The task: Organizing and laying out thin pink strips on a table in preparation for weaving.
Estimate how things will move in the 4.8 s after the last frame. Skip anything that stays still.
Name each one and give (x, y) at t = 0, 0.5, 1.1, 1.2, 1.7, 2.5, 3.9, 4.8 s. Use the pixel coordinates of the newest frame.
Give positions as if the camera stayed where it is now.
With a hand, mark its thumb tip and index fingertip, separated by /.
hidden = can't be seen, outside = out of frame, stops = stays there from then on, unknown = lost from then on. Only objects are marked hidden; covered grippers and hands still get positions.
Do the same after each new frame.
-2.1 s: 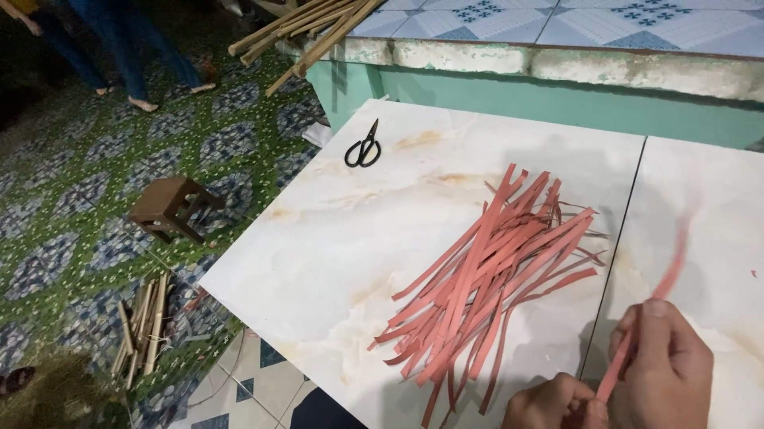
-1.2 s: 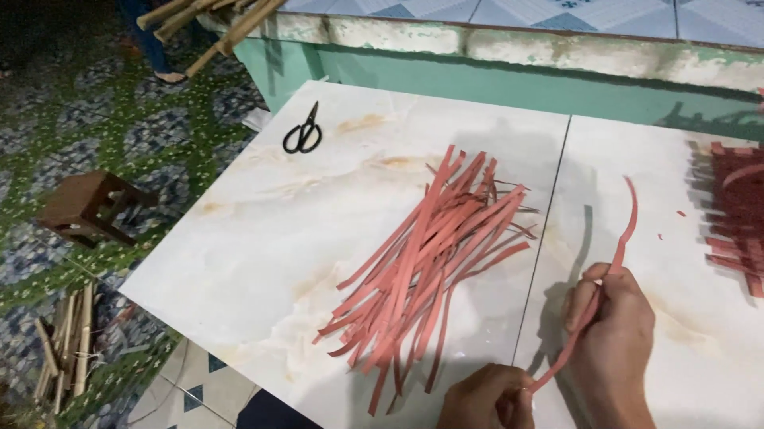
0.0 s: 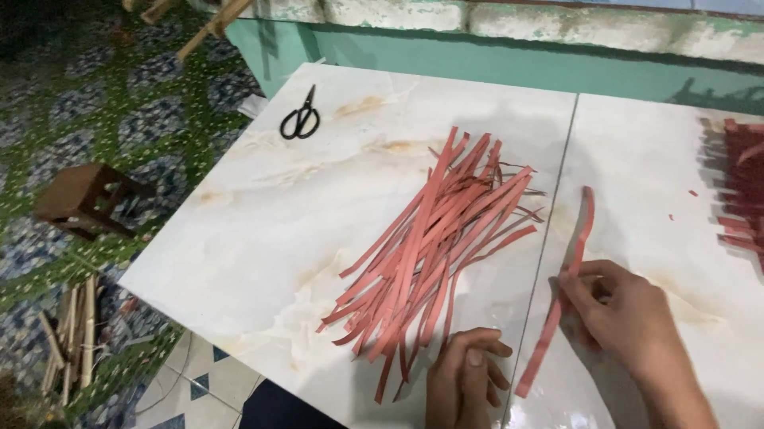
curved thin pink strip: (565, 290) (578, 291) (561, 284) (561, 288) (567, 301) (573, 309) (603, 323) (698, 352)
left hand: (473, 350)/(502, 341) (479, 348)/(500, 338) (488, 351)/(509, 344) (488, 352)/(508, 345) (486, 351)/(503, 344) (571, 395)/(569, 363) (606, 405)/(623, 390) (372, 231)/(376, 222)
right hand: (566, 278)/(565, 288) (622, 262)/(613, 251) (569, 269)/(569, 242) (573, 272)/(570, 247) (587, 275)/(575, 247) (571, 273)/(567, 255) (581, 330)/(601, 281) (733, 378)/(721, 332)

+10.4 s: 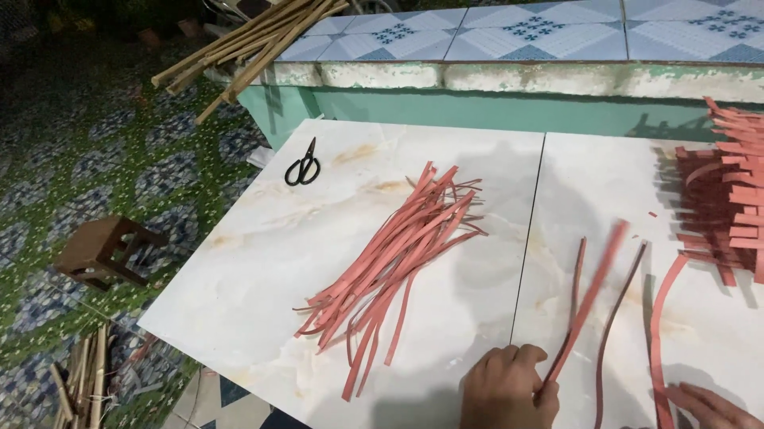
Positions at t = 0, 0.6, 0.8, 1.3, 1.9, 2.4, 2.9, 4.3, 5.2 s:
curved thin pink strip: (655, 346) (655, 346) (655, 346) (655, 346) (655, 346) (655, 346) (655, 346) (644, 366) (671, 385)
thin pink strip: (605, 334) (605, 334) (605, 334) (605, 334) (605, 334) (605, 334) (605, 334) (624, 340) (656, 341)
thin pink strip: (580, 318) (574, 314) (574, 314) (575, 311) (574, 311) (572, 314) (573, 318) (537, 336) (538, 337)
left hand: (547, 388)/(542, 364) (550, 383)/(548, 379) (556, 385)/(550, 377) (549, 380)/(545, 375) (547, 382)/(549, 380) (541, 380)/(547, 382) (554, 381)/(551, 379) (517, 371)/(520, 360) (530, 378)/(530, 367)
right hand: (684, 422)/(662, 392) (665, 427)/(646, 390) outside/(647, 387) outside/(647, 387) outside/(649, 393) (668, 428)/(647, 392) (648, 414)/(661, 382) (641, 416)/(654, 404) (590, 407)/(609, 421)

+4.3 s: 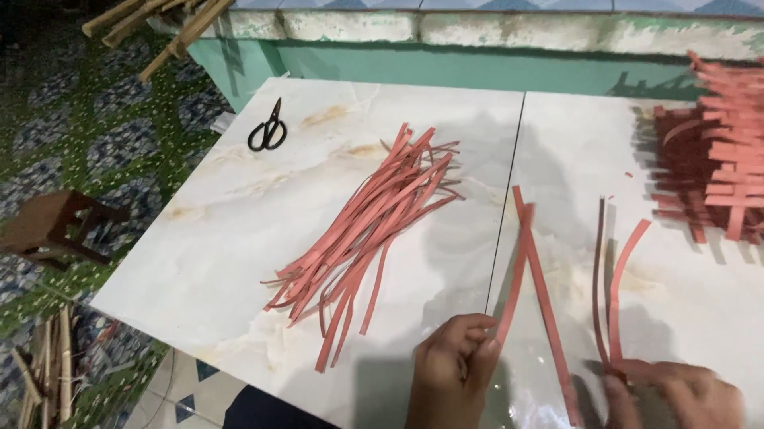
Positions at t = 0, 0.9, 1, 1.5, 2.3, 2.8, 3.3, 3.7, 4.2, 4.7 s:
curved thin pink strip: (615, 328) (647, 350) (647, 350) (647, 350) (647, 350) (647, 350) (647, 350) (647, 350) (688, 382) (692, 342)
thin pink strip: (597, 304) (629, 304) (629, 304) (629, 304) (641, 320) (563, 334) (557, 317) (553, 309) stops
thin pink strip: (544, 300) (540, 296) (524, 299) (510, 309) stops
thin pink strip: (511, 304) (507, 303) (506, 302) (498, 304) (501, 305) (502, 299) (505, 310) (501, 314) (503, 316) (503, 321)
left hand: (490, 340)/(493, 328) (502, 344)/(502, 334) (500, 341)/(509, 322) (496, 346)/(506, 335) (482, 336)/(498, 321) (502, 356)/(511, 344) (493, 356)/(498, 345) (483, 354)/(489, 354) (484, 357)/(489, 347) (492, 363)/(485, 349)
right hand: (608, 375)/(621, 363) (560, 370)/(577, 381) (538, 381)/(551, 393) (527, 409)/(515, 369) (638, 361)/(657, 358) (571, 373)/(556, 349) (555, 413)/(548, 342) (605, 413)/(591, 354) (708, 413)/(706, 398) (695, 403)/(703, 373)

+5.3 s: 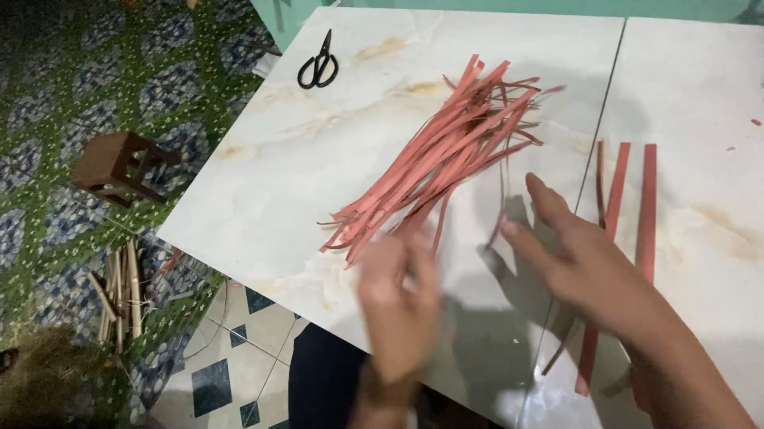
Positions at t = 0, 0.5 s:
left hand: (417, 245)/(428, 258) (383, 185)/(385, 180)

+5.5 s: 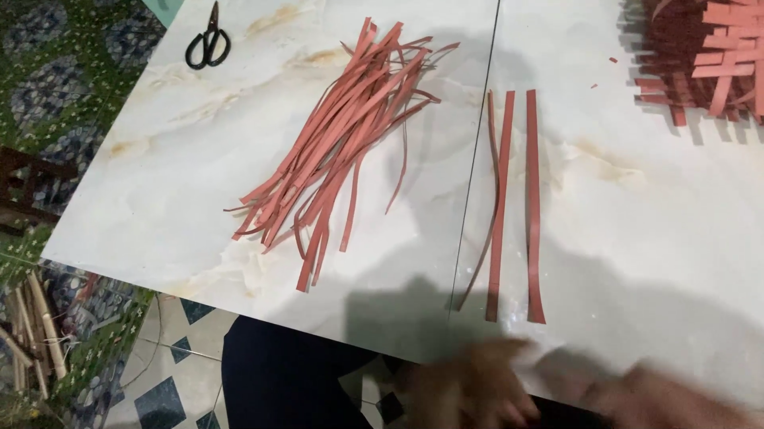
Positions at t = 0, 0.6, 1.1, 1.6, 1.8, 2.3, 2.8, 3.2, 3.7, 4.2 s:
thin pink strip: (534, 206) (521, 216) (511, 240) (511, 240) (511, 240) (513, 239) (510, 209) (513, 206) (504, 209) (501, 209)
thin pink strip: (494, 205) (494, 205) (478, 195) (496, 204) stops
left hand: (469, 351)/(500, 354) (488, 291)/(488, 273) (457, 285)/(467, 266) (477, 264)/(472, 260) (479, 267)/(479, 278) (488, 284)/(492, 265) (493, 289)/(491, 268) (503, 290)/(494, 258) (506, 291)/(499, 251) (506, 291)/(517, 262)

